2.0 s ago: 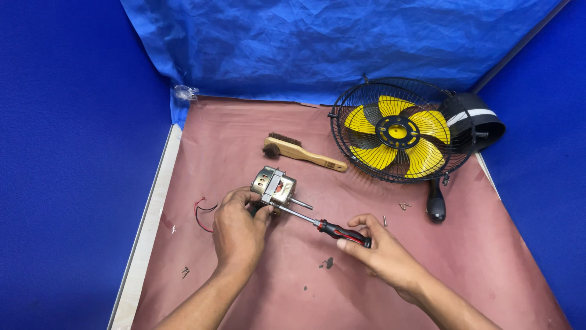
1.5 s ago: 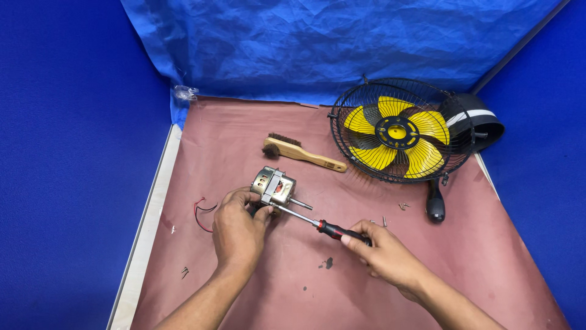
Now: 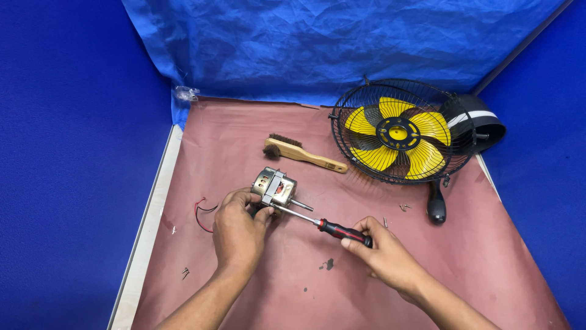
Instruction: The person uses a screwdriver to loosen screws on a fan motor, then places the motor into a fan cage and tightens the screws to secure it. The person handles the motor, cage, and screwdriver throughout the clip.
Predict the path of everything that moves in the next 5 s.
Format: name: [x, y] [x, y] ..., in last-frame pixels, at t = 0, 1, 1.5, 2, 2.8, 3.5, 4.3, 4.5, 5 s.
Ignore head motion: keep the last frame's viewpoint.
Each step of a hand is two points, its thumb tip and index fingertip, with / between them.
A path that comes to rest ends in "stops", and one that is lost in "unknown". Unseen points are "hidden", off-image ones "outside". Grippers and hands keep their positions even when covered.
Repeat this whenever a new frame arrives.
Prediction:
silver metal fan motor: [274, 189] [263, 178] stops
red and black screwdriver: [323, 225] [314, 206] [314, 208] [313, 212] stops
left hand: [270, 211]/[257, 201] [263, 199]/[251, 191] stops
right hand: [344, 240]/[353, 240] [337, 208]/[340, 217] [340, 218]/[342, 212] [331, 229]/[343, 224] [333, 227]/[343, 221] [340, 221]/[339, 226] [338, 217]/[334, 239] [331, 225]/[338, 226] [335, 230]/[341, 234]

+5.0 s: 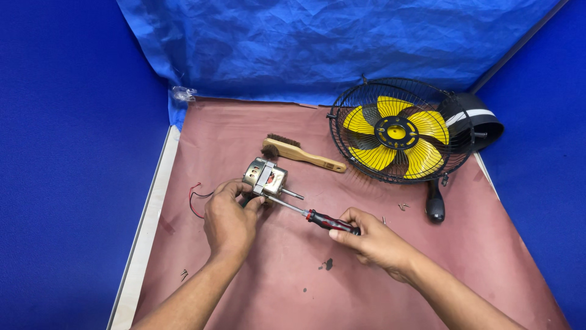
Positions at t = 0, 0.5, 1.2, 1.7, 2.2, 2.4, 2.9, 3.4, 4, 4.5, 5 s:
right hand: [334, 232]/[340, 235] [332, 230]/[338, 233] [334, 221]/[334, 241] [327, 243]/[335, 234] [331, 230]/[332, 238] [328, 244]/[334, 237] [325, 238]/[333, 228] [323, 229]/[321, 247] [326, 234]/[325, 245] [328, 229]/[335, 221] [328, 227]/[329, 231]

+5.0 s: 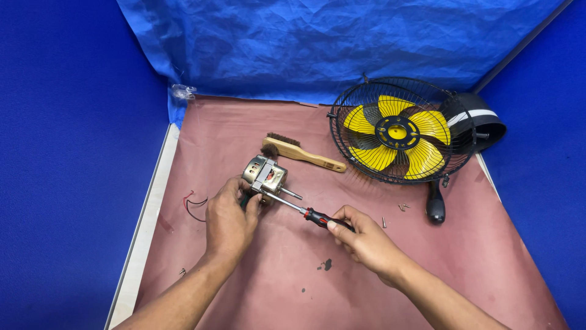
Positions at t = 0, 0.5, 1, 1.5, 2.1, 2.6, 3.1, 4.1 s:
left hand: [256, 196]/[246, 187] [257, 197]/[247, 187] [257, 197]/[243, 188] [274, 205]/[243, 187] [270, 199]/[244, 186] stops
right hand: [329, 226]/[330, 231] [327, 228]/[328, 233] [325, 234]/[333, 222] [323, 238]/[329, 225] [321, 237]/[325, 228] [317, 231]/[318, 238] [314, 244]/[322, 240] [311, 228]/[318, 238]

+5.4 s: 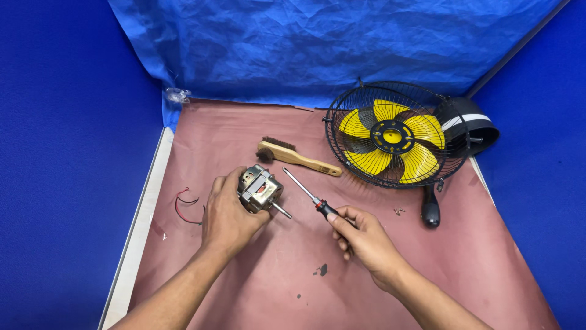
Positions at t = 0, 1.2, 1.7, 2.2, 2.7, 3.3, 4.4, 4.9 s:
red and black screwdriver: [320, 204] [311, 219] stops
left hand: [267, 211]/[243, 169] [274, 203]/[260, 177] stops
right hand: [330, 218]/[328, 225] [321, 232]/[319, 237] [321, 232]/[319, 237] [318, 233]/[316, 236] [318, 236]/[317, 235] [318, 231]/[317, 232] [320, 220]/[325, 239] [320, 219]/[325, 238]

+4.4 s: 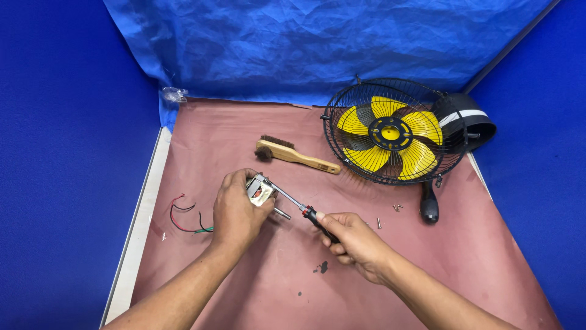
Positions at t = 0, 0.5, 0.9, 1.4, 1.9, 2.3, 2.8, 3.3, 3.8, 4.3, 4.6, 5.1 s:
red and black screwdriver: [307, 211] [308, 211] [310, 209] [307, 209] [308, 216] [329, 218] [385, 210] [388, 214] [383, 213] [388, 217] [347, 203] [317, 188]
pair of long silver screws: hidden hidden hidden hidden hidden hidden [367, 228] [372, 226] [367, 221] [345, 213] stops
left hand: [271, 200]/[253, 177] [271, 201]/[253, 175] [271, 200]/[253, 176] [271, 199]/[253, 177] [270, 204]/[255, 178] [275, 206]/[242, 164] [273, 215]/[237, 173] [269, 228]/[241, 185] [266, 228]/[240, 185] [269, 227]/[241, 187] [265, 223]/[240, 187] [263, 225]/[240, 187]
right hand: [319, 216]/[324, 234] [318, 216]/[323, 234] [315, 220]/[325, 227] [312, 216]/[315, 233] [320, 217]/[316, 236] [339, 229]/[335, 236] [378, 228]/[378, 228] [380, 234]/[378, 218] [374, 231]/[373, 217] [383, 231]/[380, 218] [354, 215]/[346, 195] [323, 201]/[316, 187]

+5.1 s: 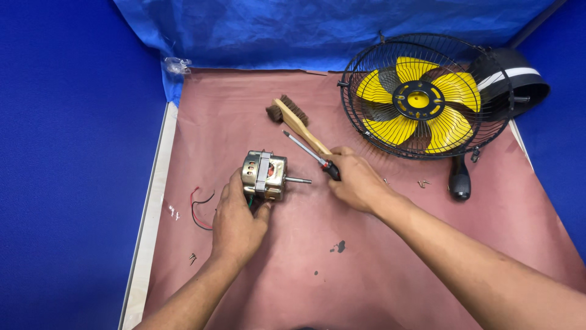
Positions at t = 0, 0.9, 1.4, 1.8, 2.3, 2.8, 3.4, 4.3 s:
silver metal fan motor: [264, 175] [262, 177] [270, 168] [274, 166] [271, 168] [269, 171] [266, 175] [264, 186]
red and black screwdriver: [325, 164] [356, 184] [358, 182] stops
left hand: [267, 206]/[241, 167] [270, 205]/[246, 174] [277, 194]/[248, 163] [283, 202]/[253, 155] [276, 200]/[254, 161] [276, 204]/[249, 154] [287, 184]/[250, 165] [281, 209]/[247, 162]
right hand: [332, 177]/[324, 162] [351, 200]/[355, 183] [354, 197]/[359, 187] stops

